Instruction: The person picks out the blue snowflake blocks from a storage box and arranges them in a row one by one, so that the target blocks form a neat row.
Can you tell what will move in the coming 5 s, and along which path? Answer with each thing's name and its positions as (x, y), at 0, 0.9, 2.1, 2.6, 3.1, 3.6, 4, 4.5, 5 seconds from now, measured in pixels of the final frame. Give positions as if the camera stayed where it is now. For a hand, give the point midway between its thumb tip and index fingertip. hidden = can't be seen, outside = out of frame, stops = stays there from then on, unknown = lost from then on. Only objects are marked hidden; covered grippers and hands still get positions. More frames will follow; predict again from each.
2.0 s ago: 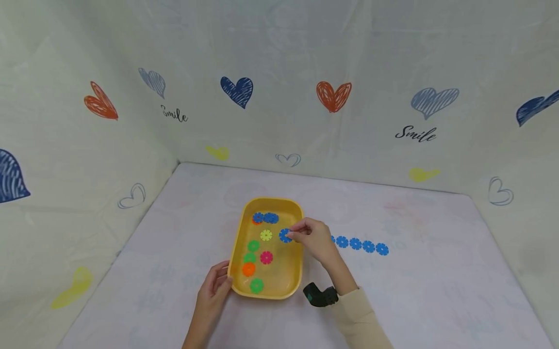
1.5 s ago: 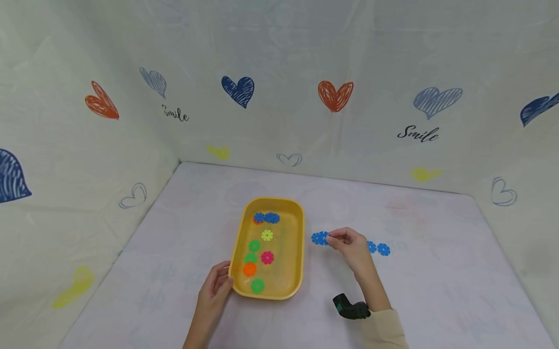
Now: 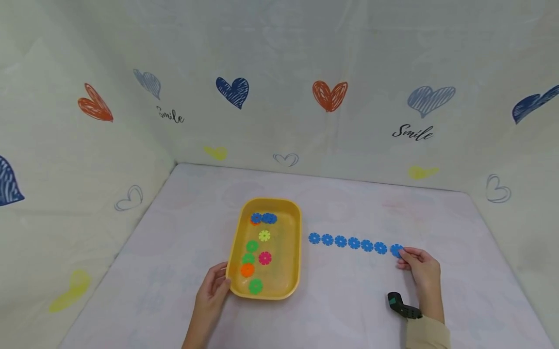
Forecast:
right hand: (403, 251) (401, 252) (401, 254) (403, 245) (365, 222) (312, 213) (280, 219) (267, 219) (264, 218)

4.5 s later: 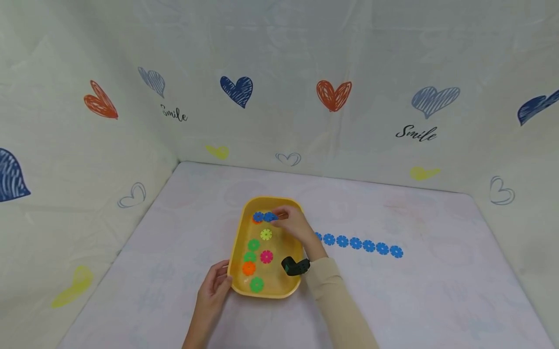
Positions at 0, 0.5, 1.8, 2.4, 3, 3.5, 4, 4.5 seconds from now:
blue snowflake block: (272, 217) (272, 217) (268, 222) (267, 224) (264, 233) (264, 233) (281, 234) (313, 243)
blue snowflake block: (268, 217) (268, 217) (266, 223) (266, 226) (264, 236) stops
right hand: (269, 218) (267, 217) (264, 223) (264, 226) (262, 233) (263, 234) (281, 234) (313, 240)

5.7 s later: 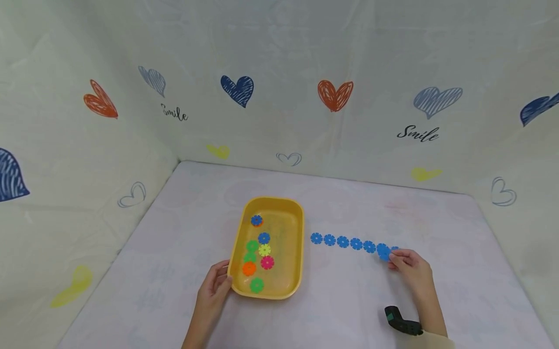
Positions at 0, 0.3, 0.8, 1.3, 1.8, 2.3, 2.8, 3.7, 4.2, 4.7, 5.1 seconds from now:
blue snowflake block: (385, 254) (400, 256) (414, 255) stops
right hand: (392, 255) (407, 259) (422, 259) (422, 259) (421, 260) (420, 260) (421, 260) (417, 244) (382, 229) (325, 223) (289, 228)

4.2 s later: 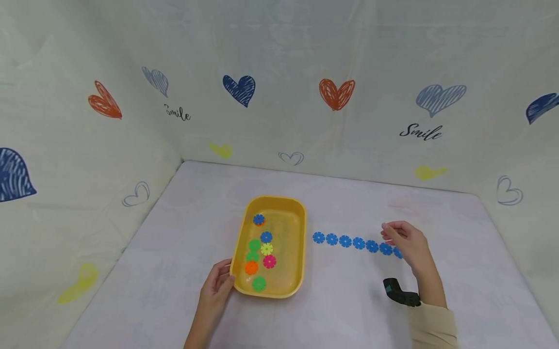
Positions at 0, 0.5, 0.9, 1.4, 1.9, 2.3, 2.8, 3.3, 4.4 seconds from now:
right hand: (385, 229) (326, 222) (290, 228) (268, 233) (262, 236) (262, 236) (262, 239) stops

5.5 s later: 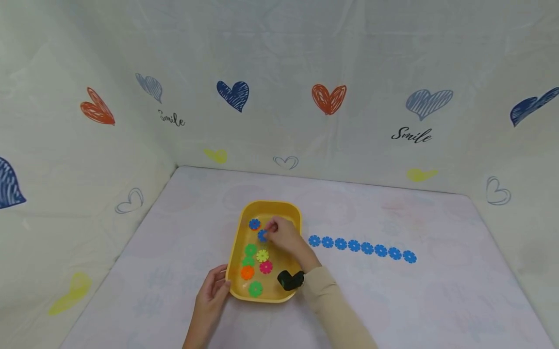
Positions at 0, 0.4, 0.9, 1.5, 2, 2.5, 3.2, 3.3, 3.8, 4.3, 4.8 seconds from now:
blue snowflake block: (263, 236) (279, 231) (329, 236) (397, 258) (423, 262) stops
right hand: (262, 235) (280, 231) (331, 236) (402, 258) (429, 262) (434, 261) (433, 262) (434, 261) (433, 263) (433, 262) (433, 255)

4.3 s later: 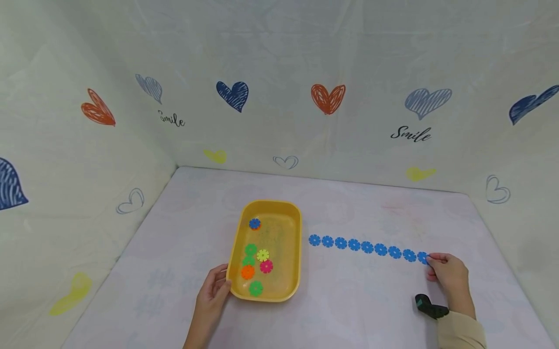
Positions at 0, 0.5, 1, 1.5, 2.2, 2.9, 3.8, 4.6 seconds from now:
right hand: (433, 261) (433, 254) (405, 239) (355, 225) (288, 224) (259, 233) (253, 226) (252, 226)

